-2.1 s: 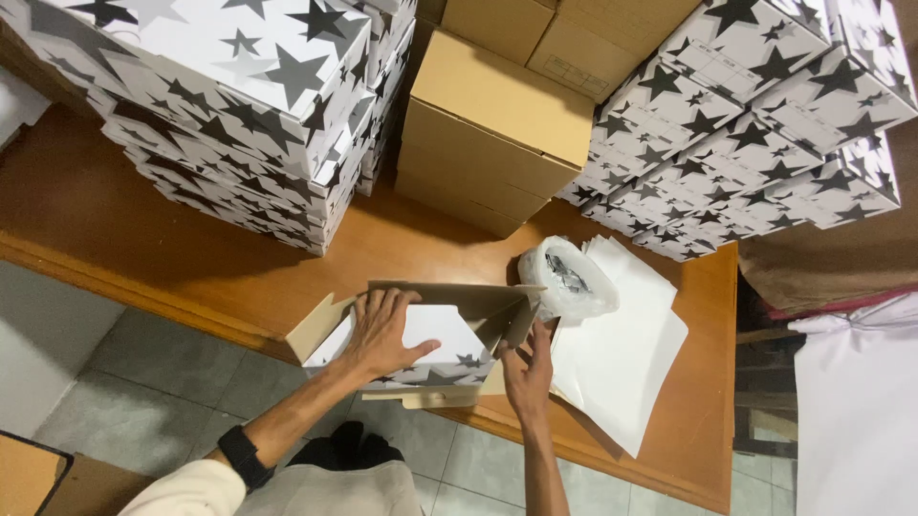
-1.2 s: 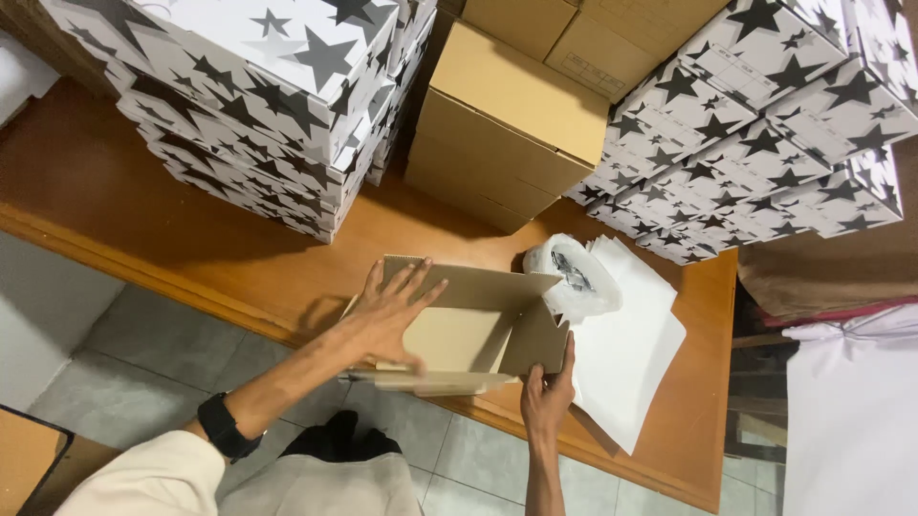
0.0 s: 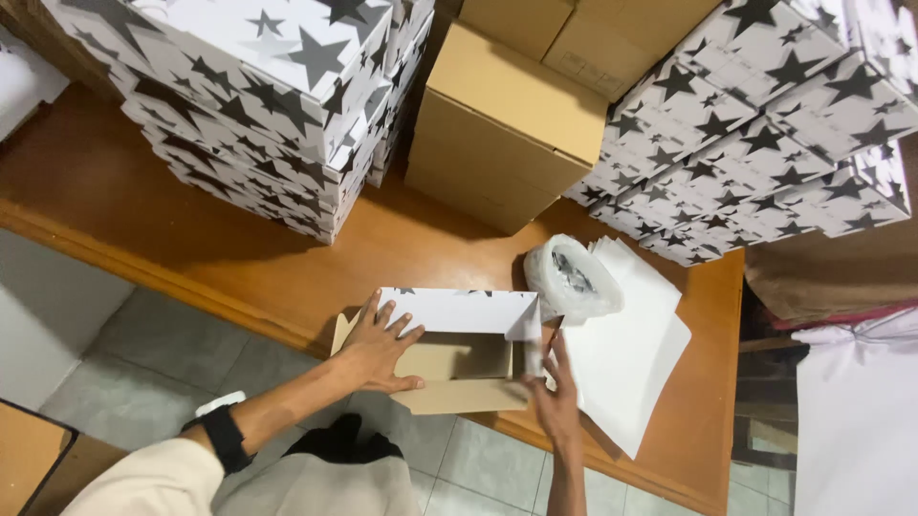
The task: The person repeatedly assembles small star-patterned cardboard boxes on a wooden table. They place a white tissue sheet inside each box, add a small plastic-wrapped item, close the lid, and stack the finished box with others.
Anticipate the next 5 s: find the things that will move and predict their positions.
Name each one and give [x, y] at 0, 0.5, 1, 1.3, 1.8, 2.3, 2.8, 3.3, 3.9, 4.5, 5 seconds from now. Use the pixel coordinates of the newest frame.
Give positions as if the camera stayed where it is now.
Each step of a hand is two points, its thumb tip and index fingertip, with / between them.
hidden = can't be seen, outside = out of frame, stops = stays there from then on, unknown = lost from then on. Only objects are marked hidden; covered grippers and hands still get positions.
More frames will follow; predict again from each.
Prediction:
star-patterned cardboard box: [452, 344] [457, 340] [457, 334] [454, 332] [456, 330] [457, 334] [464, 311] [445, 334] [457, 332] [468, 325] [491, 321]
white tissue sheet: [627, 347] [627, 347] [627, 347] [627, 347] [627, 347] [627, 347] [627, 347] [627, 347] [627, 347] [618, 344] [656, 359]
left hand: [419, 384]/[414, 326] [374, 330]/[370, 285] [415, 347]/[371, 288] [404, 342]/[362, 283] [400, 355]/[360, 297] [401, 343]/[361, 305] [368, 324]/[374, 322] [375, 342]/[374, 336] [398, 357]/[388, 316] [435, 296]/[422, 257] [431, 295]/[430, 267]
right hand: [530, 372]/[534, 346] [518, 361]/[509, 350] [495, 361]/[542, 311] [497, 349]/[545, 308] [504, 363]/[543, 328] [521, 359]/[533, 333] [571, 354]/[570, 329] [541, 317]/[539, 292] [554, 339]/[611, 331] [648, 409]/[647, 407] [562, 394]/[577, 362]

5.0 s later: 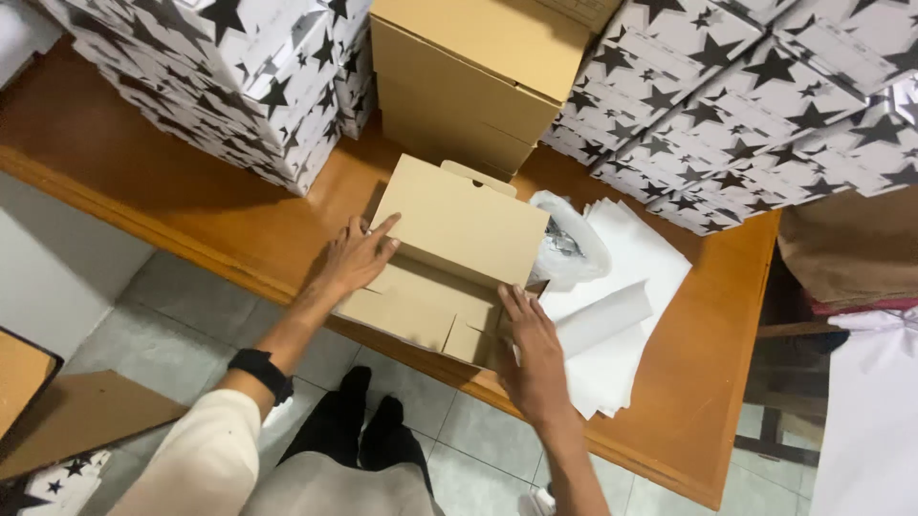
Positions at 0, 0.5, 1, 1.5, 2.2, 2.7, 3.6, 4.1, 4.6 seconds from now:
star-patterned cardboard box: [445, 272] [433, 275] [430, 278] [427, 282] [436, 258] [443, 267] [447, 268] [441, 274] [425, 291]
white tissue sheet: [610, 308] [602, 299] [601, 309] [575, 281] [423, 292] [419, 311] stops
left hand: [393, 248]/[395, 220] [390, 251]/[390, 222] [386, 244]/[390, 221] [373, 225]/[385, 221] [384, 276]/[378, 272] [389, 297]/[409, 265] [405, 280]/[407, 254] [396, 253]/[370, 210] [310, 210]/[349, 216]
right hand: [506, 346]/[520, 310] [524, 333]/[564, 319] [558, 369]/[570, 363] [533, 333]/[531, 325] [444, 323]/[453, 316] [420, 349]/[432, 325] [561, 238]/[559, 237] [533, 262]/[543, 247] [549, 281]/[533, 281]

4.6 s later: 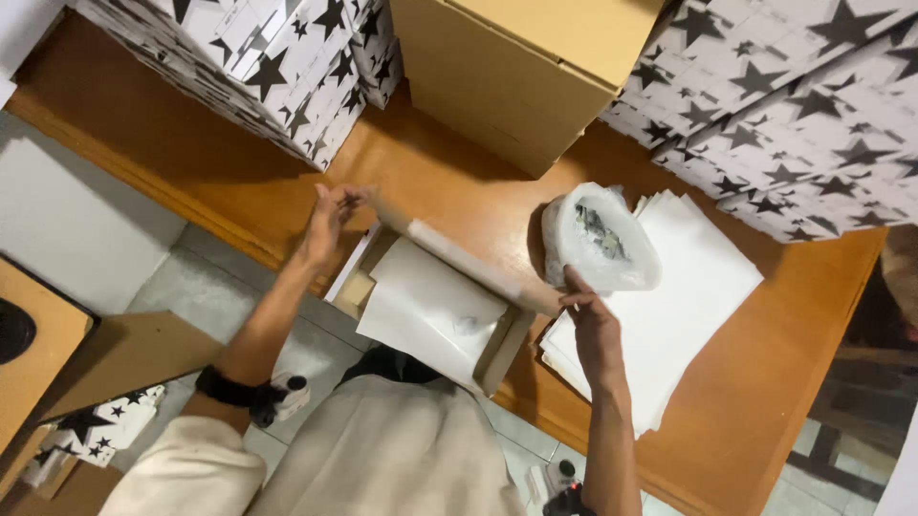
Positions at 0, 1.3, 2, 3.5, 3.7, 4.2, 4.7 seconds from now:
star-patterned cardboard box: [438, 294] [452, 309] [456, 268] [451, 257] [456, 251] [450, 257] [446, 254]
left hand: [317, 192]/[366, 197] [348, 292]/[347, 253] [370, 258]/[362, 245] [379, 282]/[374, 241] [378, 283]/[380, 244] [379, 282]/[369, 239] [379, 280]/[368, 238]
right hand: [582, 301]/[564, 296] [515, 372]/[528, 351] [505, 342]/[546, 316] [460, 331]/[461, 316] [457, 332]/[461, 314] [415, 327]/[419, 300] [422, 318]/[415, 298]

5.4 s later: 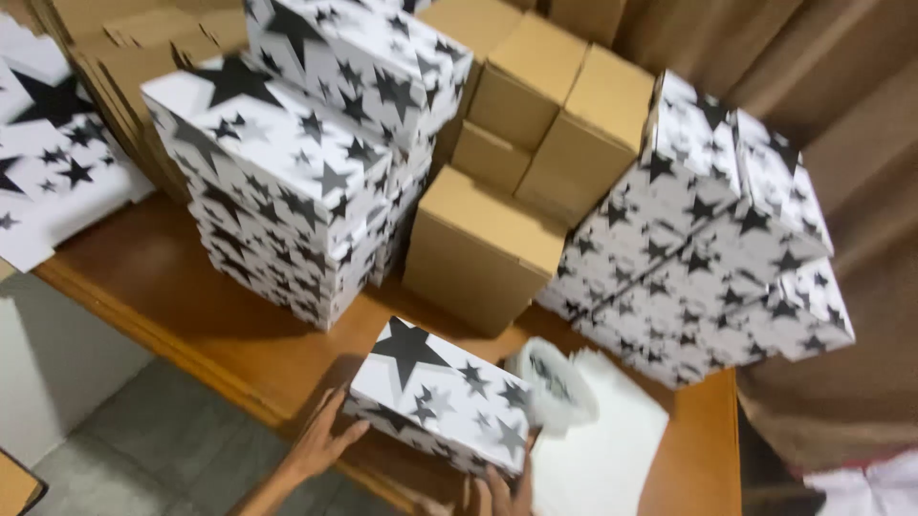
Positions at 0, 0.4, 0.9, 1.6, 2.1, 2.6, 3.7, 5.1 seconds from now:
star-patterned cardboard box: [442, 401] [438, 278] [342, 119] [310, 125] stops
star-patterned cardboard box: hidden hidden [36, 165] [36, 165] [48, 171] [93, 175] [445, 405] [401, 400]
left hand: [363, 423]/[343, 382] [305, 306]/[295, 265] [231, 150]/[211, 125] [87, 186]/[18, 174] [25, 193]/outside outside [306, 353]/[313, 346] [374, 377]/[385, 330]
right hand: [487, 449]/[521, 424] [513, 380]/[565, 342] [416, 229]/[442, 199] [203, 218]/[205, 194] [97, 212]/[96, 193] [194, 236]/[206, 247] [441, 431]/[432, 415] [457, 446]/[481, 419]

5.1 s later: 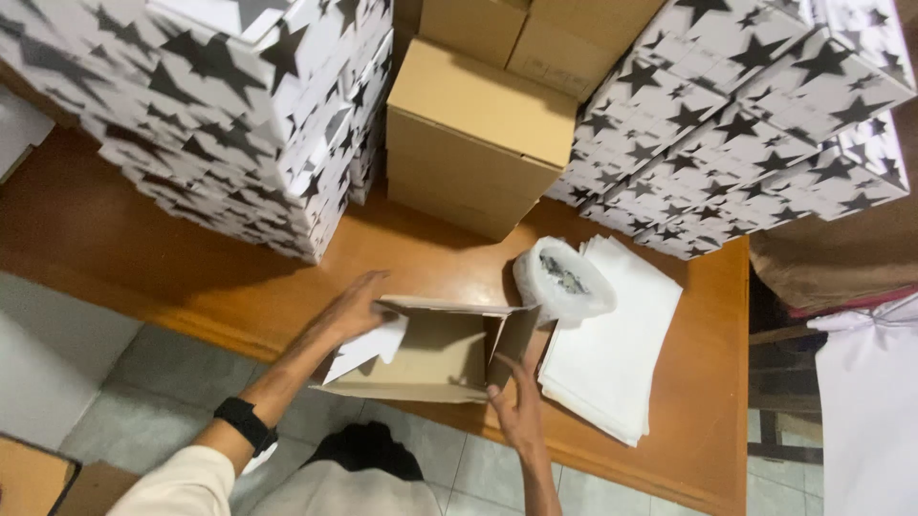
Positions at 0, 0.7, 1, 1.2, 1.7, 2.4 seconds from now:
star-patterned cardboard box: [427, 351] [447, 333] [446, 325] [426, 319] [452, 295] [430, 292]
left hand: [391, 325]/[391, 273] [415, 372]/[391, 275] [397, 343]/[394, 265] [368, 277]/[369, 251] [373, 296]/[386, 280] [371, 288]/[308, 258]
right hand: [494, 386]/[513, 351] [495, 355]/[551, 324] [494, 348]/[552, 316] [494, 350]/[533, 301] [474, 346]/[497, 307] [501, 310]/[553, 295]

